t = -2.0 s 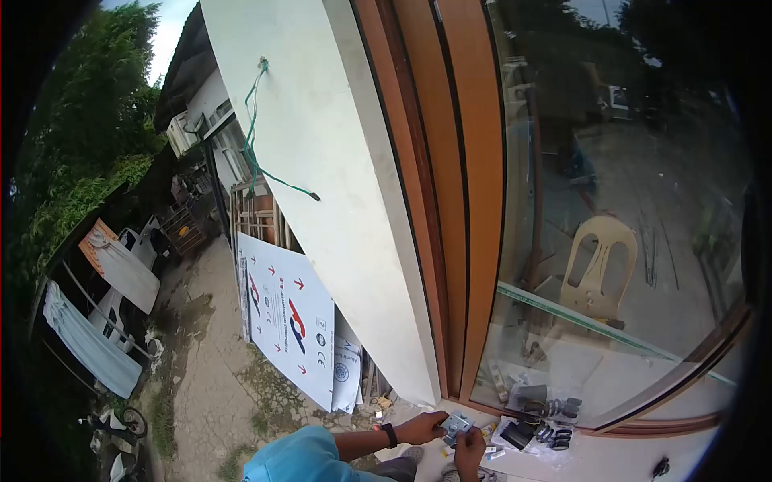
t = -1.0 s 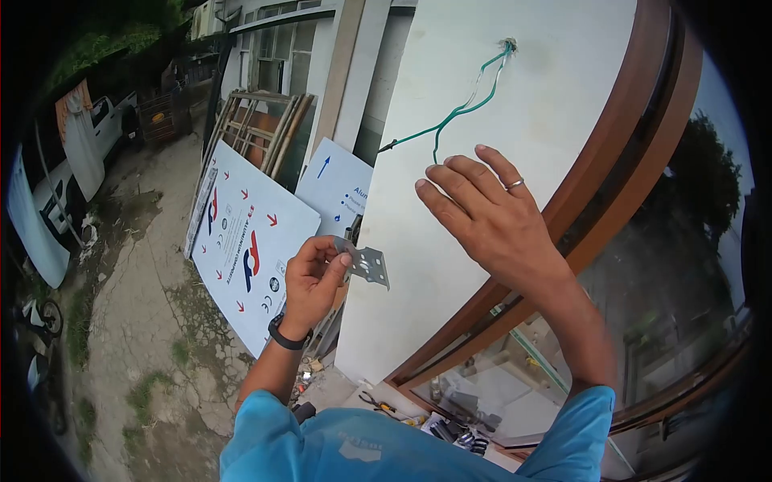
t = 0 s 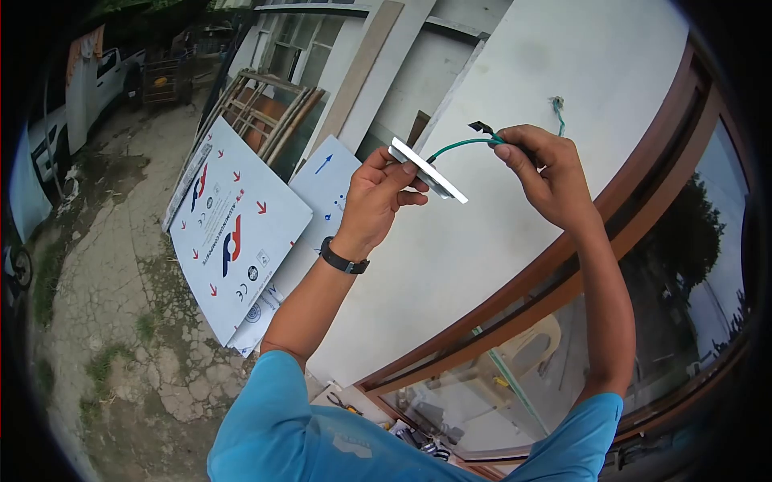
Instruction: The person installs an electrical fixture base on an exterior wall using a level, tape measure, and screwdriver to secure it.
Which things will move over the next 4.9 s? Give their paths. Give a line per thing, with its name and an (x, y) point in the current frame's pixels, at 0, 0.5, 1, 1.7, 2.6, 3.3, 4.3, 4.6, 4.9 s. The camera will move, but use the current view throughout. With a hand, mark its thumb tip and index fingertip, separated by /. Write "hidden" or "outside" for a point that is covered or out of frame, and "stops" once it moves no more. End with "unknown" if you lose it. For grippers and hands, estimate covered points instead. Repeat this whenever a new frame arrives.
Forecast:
square metal mounting plate: (428, 171) (456, 170) (469, 176) (471, 175) (507, 161) (556, 135) (562, 112) stops
green electrical wires: (480, 141) (486, 158) (487, 171) (483, 175) (481, 166) (522, 154) stops
left hand: (406, 165)/(409, 155) (437, 146)/(442, 141) (459, 150)/(468, 143) (458, 154)/(465, 147) (494, 142)/(491, 134) (549, 120)/(534, 113) (533, 119)/(570, 88) (532, 118)/(568, 85) (531, 117)/(565, 79)
right hand: (500, 147)/(502, 145) (505, 154)/(505, 158) (504, 163)/(514, 173) (514, 170)/(519, 170) (537, 159)/(529, 149) (590, 148)/(596, 129) (569, 131)/(594, 106) (564, 141)/(592, 103) (563, 143)/(592, 104)

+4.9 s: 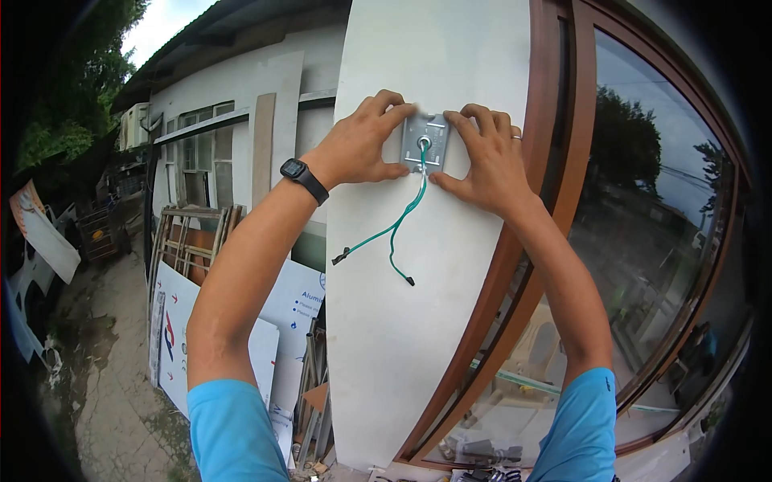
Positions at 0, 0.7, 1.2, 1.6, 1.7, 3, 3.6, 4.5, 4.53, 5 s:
yellow and silver spirit level: outside outside outside outside outside outside outside (552, 462) (556, 455) (545, 405)
left hand: (401, 166)/(415, 108) (401, 165)/(416, 109) (402, 168)/(417, 109) (404, 170)/(422, 106) (403, 171)/(423, 107) outside outside outside/(522, 467) outside/(528, 462) (521, 467)/(532, 407)
right hand: (445, 173)/(453, 116) (443, 172)/(453, 115) (446, 179)/(453, 116) (446, 180)/(453, 110) (444, 183)/(452, 110) outside outside (546, 467)/(550, 461) (551, 460)/(555, 454) (542, 416)/(553, 397)

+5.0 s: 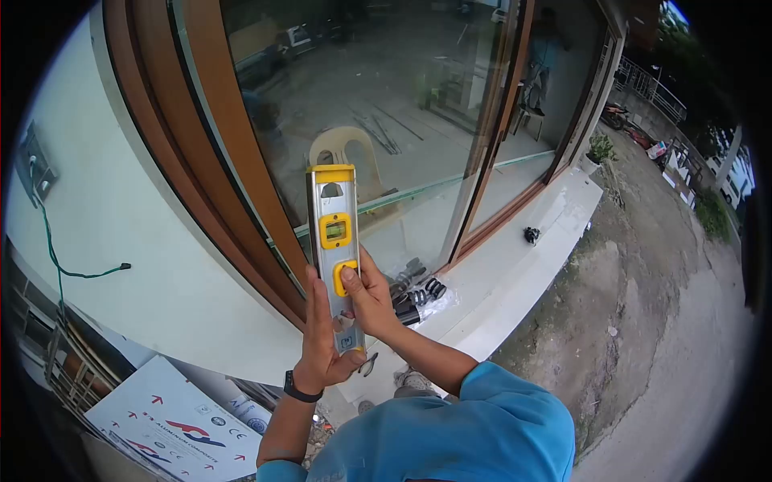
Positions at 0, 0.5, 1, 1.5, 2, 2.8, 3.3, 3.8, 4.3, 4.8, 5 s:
yellow and silver spirit level: (338, 259) (177, 143) (94, 110) (84, 122) (83, 122) (78, 129) (62, 136) (88, 131) (209, 211) (234, 204) (220, 201)
left hand: (363, 355)/(317, 279) (71, 360)/(44, 355) unknown
right hand: (347, 272)/(352, 236) (141, 169)/(160, 110) (57, 131)/(72, 80) (47, 148)/(58, 99) (45, 176)/(57, 99) (47, 182)/(55, 95) (47, 177)/(65, 80) (74, 179)/(101, 75) (201, 258)/(216, 172) (209, 250)/(222, 174) (195, 251)/(204, 173)

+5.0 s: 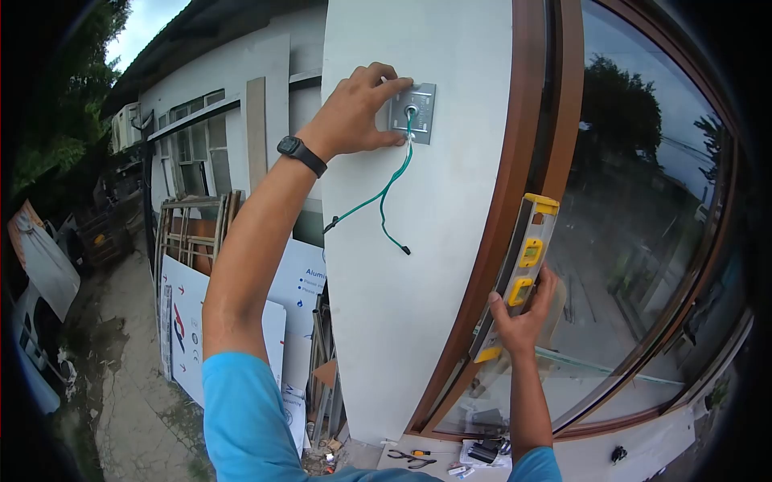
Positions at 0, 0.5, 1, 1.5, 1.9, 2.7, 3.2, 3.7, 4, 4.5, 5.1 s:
square metal mounting plate: (413, 112) (412, 110) (409, 111) (408, 112) (411, 112) (404, 113) (427, 133) (419, 126) (414, 121) (411, 111) (410, 113)
yellow and silver spirit level: (520, 280) (505, 271) (511, 253) (460, 148) (450, 144) (453, 141) (445, 189) (437, 232) (450, 159) (450, 144) (449, 146)
left hand: (395, 133)/(411, 84) (398, 132)/(410, 83) (393, 133)/(408, 86) (395, 134)/(407, 86) (395, 135)/(411, 86) (374, 116)/(400, 79) (417, 139)/(430, 91) (400, 146)/(412, 97) (394, 125)/(414, 91) (398, 140)/(411, 86) (397, 137)/(409, 88)
right hand: (497, 296)/(540, 261) (483, 286)/(527, 251) (487, 267)/(535, 233) (438, 155)/(490, 125) (425, 149)/(476, 118) (425, 149)/(491, 127) (416, 129)/(468, 116) (431, 198)/(460, 180) (437, 164)/(465, 127) (441, 158)/(479, 116) (440, 158)/(475, 115)

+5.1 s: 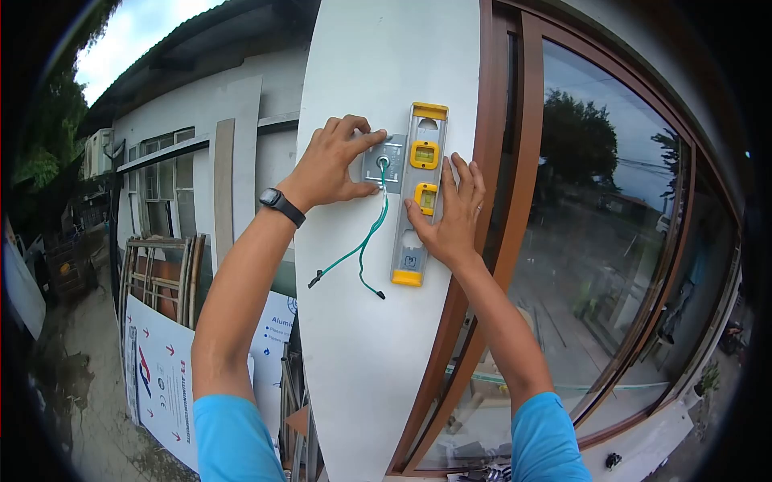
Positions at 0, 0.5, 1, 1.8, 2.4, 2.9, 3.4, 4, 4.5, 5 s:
square metal mounting plate: (384, 163) (383, 163) (383, 164) (381, 164) (381, 164) (362, 152) hidden hidden hidden hidden
yellow and silver spirit level: (420, 194) (419, 194) (419, 195) (418, 196) (418, 195) (424, 199) (457, 480) outside stops
left hand: (371, 187)/(383, 138) (368, 184)/(382, 135) (368, 185)/(381, 136) (368, 184)/(381, 139) (368, 186)/(379, 139) (346, 171)/(362, 131) (405, 399)/(418, 364) outside outside outside
right hand: (412, 206)/(444, 164) (410, 206)/(444, 164) (409, 207)/(443, 163) (409, 206)/(441, 162) (409, 207)/(441, 164) (412, 206)/(447, 174) (464, 473)/(466, 474) outside outside outside

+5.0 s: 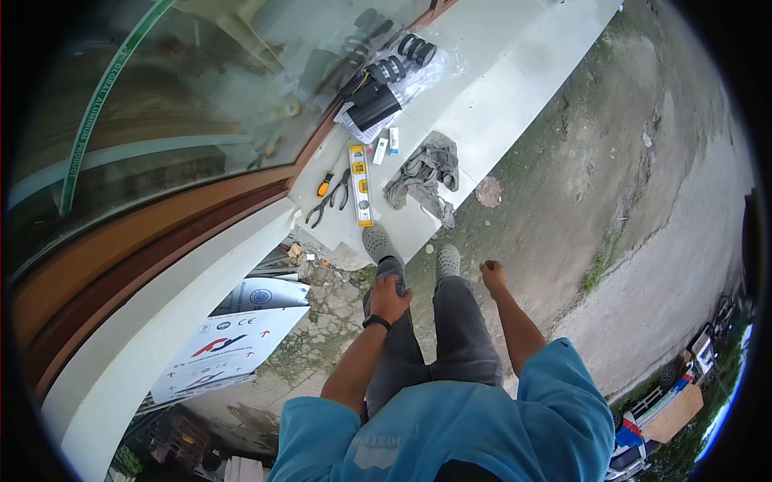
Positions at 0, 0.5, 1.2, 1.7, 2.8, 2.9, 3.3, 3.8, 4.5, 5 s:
left hand: (408, 292)/(396, 280) (518, 233)/(506, 221) (589, 212)/(580, 205) (692, 148)/(687, 142) unknown
right hand: (480, 265)/(486, 262) (514, 259)/(512, 254) (620, 288)/(617, 290) (669, 224)/(668, 225) unknown

